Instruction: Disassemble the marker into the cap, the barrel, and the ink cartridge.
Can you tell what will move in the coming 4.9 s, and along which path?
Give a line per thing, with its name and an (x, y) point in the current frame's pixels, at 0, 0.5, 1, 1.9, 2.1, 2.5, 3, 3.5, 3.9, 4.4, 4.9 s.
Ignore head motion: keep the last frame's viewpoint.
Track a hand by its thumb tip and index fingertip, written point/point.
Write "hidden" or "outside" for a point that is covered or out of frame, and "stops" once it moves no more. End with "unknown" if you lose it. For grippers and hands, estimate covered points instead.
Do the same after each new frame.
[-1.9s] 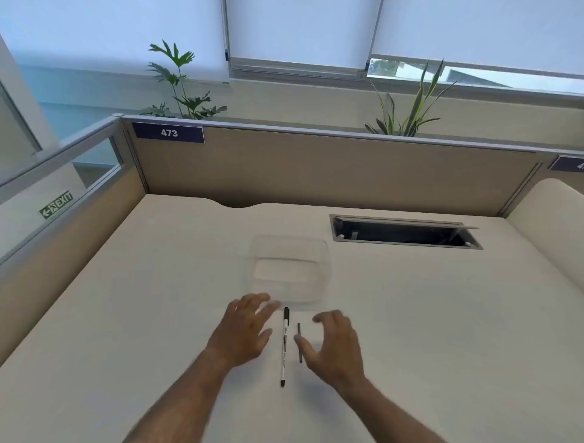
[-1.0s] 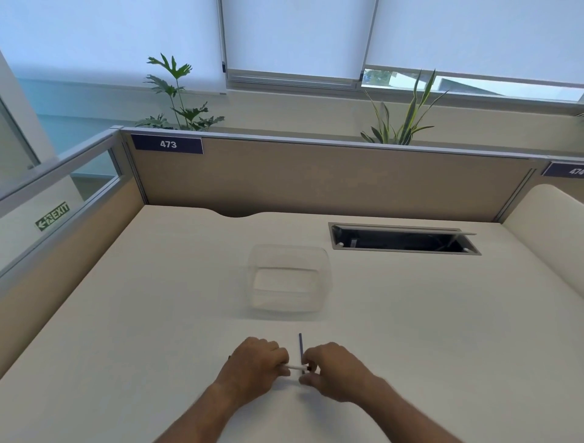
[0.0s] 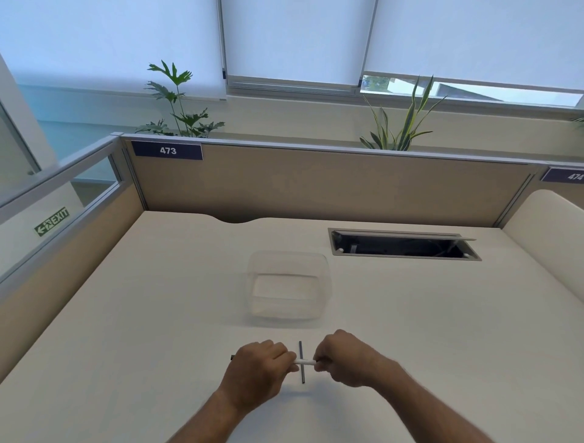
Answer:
white marker barrel with black tip: (278, 361) (277, 357) (281, 356) (276, 350) (276, 351) (275, 353) stops
left hand: (293, 367)/(285, 367) (287, 362)/(275, 369) (299, 361)/(290, 356) (290, 349)/(288, 350) (291, 349)/(290, 350) (285, 350)/(291, 353) (296, 352)/(298, 347) (296, 345)/(299, 344) (295, 347)/(298, 347) (293, 348)/(298, 347) (297, 344)/(304, 347)
right hand: (321, 360)/(316, 363) (329, 356)/(322, 365) (327, 355)/(317, 359) (312, 350)/(315, 350) (318, 347)/(319, 351) (315, 350)/(316, 347) (314, 354)/(314, 357) (313, 351)/(313, 345) (319, 351)/(315, 351) (312, 352)/(315, 356) (318, 356)/(319, 352)

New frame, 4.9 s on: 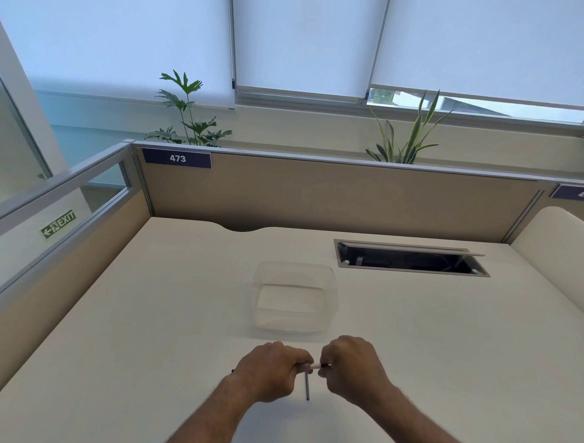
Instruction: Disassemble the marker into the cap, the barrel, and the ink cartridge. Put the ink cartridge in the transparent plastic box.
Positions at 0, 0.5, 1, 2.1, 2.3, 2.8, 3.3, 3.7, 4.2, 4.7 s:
white marker barrel with black tip: (277, 368) (276, 367) (277, 363) (273, 365) (271, 364) (265, 363) (279, 337) (280, 348) (290, 345) (310, 325)
black marker end cap: hidden hidden (324, 363) (324, 364) (321, 363) (328, 355) (340, 365) (340, 370) (340, 375) (340, 380)
left hand: (303, 360)/(310, 362) (303, 361)/(307, 364) (312, 358)/(306, 363) (303, 360)/(312, 361) (304, 360)/(309, 362) (302, 353)/(299, 358) (295, 329)/(288, 328) (294, 330)/(284, 328) (294, 325)/(280, 325) (295, 358)/(278, 365)
right hand: (325, 373)/(325, 369) (320, 367)/(320, 369) (318, 377)/(319, 350) (319, 375)/(322, 351) (316, 372)/(316, 356) (331, 361)/(331, 357) (344, 379)/(342, 378) (342, 385)/(347, 384) (297, 380)/(298, 368) (328, 339)/(328, 335)

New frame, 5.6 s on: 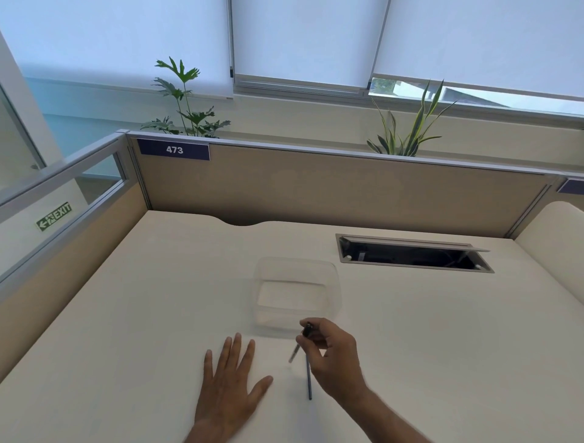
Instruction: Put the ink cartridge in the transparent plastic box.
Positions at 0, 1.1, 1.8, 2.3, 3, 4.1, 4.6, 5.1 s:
white marker barrel with black tip: (300, 343) (301, 337) (298, 344) (296, 340) (316, 329) (288, 339) (272, 341) (271, 344)
dark blue ink cartridge: hidden hidden hidden hidden (286, 346) (295, 318) (297, 305) (297, 305)
left hand: (263, 375)/(244, 349) (263, 374)/(245, 347) (266, 377)/(247, 349) (292, 368)/(283, 353) (293, 346)/(293, 346) (295, 329)/(293, 318) (277, 330)/(266, 323) (276, 326)/(273, 320)
right hand: (302, 338)/(303, 324) (301, 340)/(299, 333) (302, 339)/(299, 335) (302, 331)/(302, 328) (324, 340)/(324, 335) (304, 330)/(302, 325) (315, 289)/(313, 282) (307, 327)/(314, 326)

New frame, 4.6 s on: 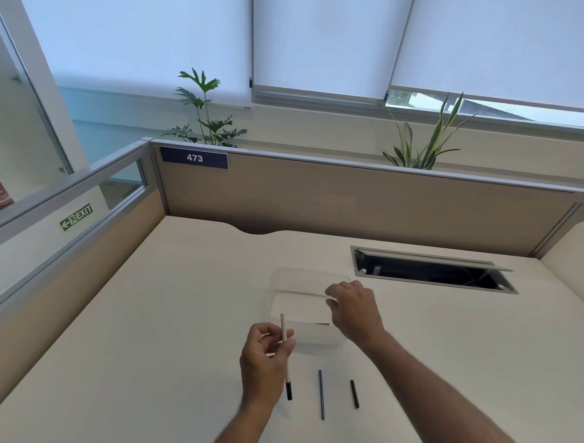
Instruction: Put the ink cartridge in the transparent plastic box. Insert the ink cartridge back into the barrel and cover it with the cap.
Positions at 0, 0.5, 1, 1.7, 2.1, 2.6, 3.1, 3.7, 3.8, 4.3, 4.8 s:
white marker barrel with black tip: (286, 356) (284, 359) (285, 363) (289, 368) (295, 367) (301, 364) (301, 362) (303, 361) (303, 362) (299, 354) (299, 354)
dark blue ink cartridge: (321, 395) (321, 395) (324, 395) (322, 363) (329, 323) (330, 316) (329, 318) (326, 319) (324, 322) hidden hidden
left hand: (291, 345)/(280, 337) (290, 340)/(288, 334) (292, 341)/(289, 338) (298, 348)/(296, 342) (306, 350)/(304, 342) (314, 356)/(312, 343) (315, 357)/(311, 342) (314, 352)/(319, 342) (314, 349)/(321, 342) (306, 347)/(316, 337) (305, 350)/(315, 342)
right hand: (330, 303)/(328, 296) (321, 343)/(328, 342) (329, 407)/(336, 408) (326, 369)/(324, 363) (326, 329)/(325, 321) (325, 321)/(325, 314) (325, 324)/(325, 316) (321, 329)/(320, 322) (318, 333)/(317, 327) (332, 350)/(337, 344) (358, 409)/(368, 410)

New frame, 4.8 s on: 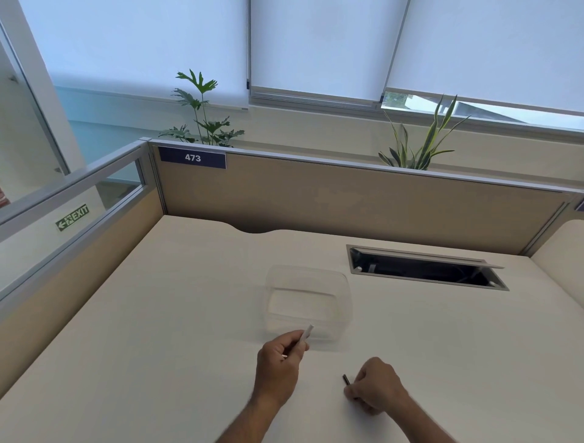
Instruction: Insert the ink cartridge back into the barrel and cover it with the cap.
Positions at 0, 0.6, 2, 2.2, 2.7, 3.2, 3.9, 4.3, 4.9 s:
white marker barrel with black tip: (296, 347) (282, 360) (286, 365) (287, 368) (294, 372) (290, 361) (289, 361) (291, 363) (294, 367)
black marker end cap: (348, 384) (336, 344) (330, 354) hidden hidden hidden hidden hidden hidden
left hand: (301, 344)/(311, 336) (310, 352)/(315, 339) (314, 357)/(315, 361) (310, 356)/(310, 369) (316, 361)/(319, 381) (322, 357)/(311, 364) (320, 354)/(316, 359) (321, 358)/(316, 365) (317, 357)/(314, 374)
right hand: (353, 400)/(362, 402) (340, 350)/(336, 346) (330, 362)/(327, 353) (328, 363)/(324, 355) (330, 363)/(325, 363) (335, 353)/(329, 358) (332, 361)/(333, 360) (333, 351)/(342, 379) (334, 356)/(341, 374)

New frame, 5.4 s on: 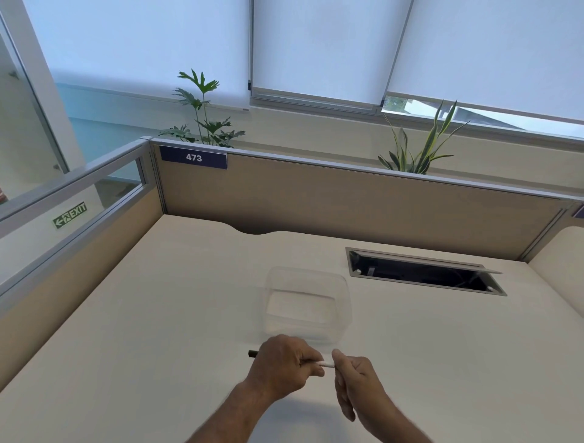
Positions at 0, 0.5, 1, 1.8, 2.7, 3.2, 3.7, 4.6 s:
white marker barrel with black tip: (293, 359) (295, 371) (291, 361) (290, 358) (288, 365) (289, 360) (292, 362) (309, 345)
left hand: (327, 366)/(326, 357) (319, 361)/(317, 378) (325, 366)/(319, 360) (325, 367)/(319, 359) (324, 368)/(318, 368) (323, 357)/(318, 365) (322, 355)/(322, 366) (330, 348)/(319, 339)
right hand: (333, 352)/(346, 390) (332, 355)/(345, 379) (329, 351)/(341, 388) (329, 348)/(345, 382) (331, 354)/(343, 382) (333, 359)/(338, 369) (336, 347)/(345, 377) (316, 348)/(312, 353)

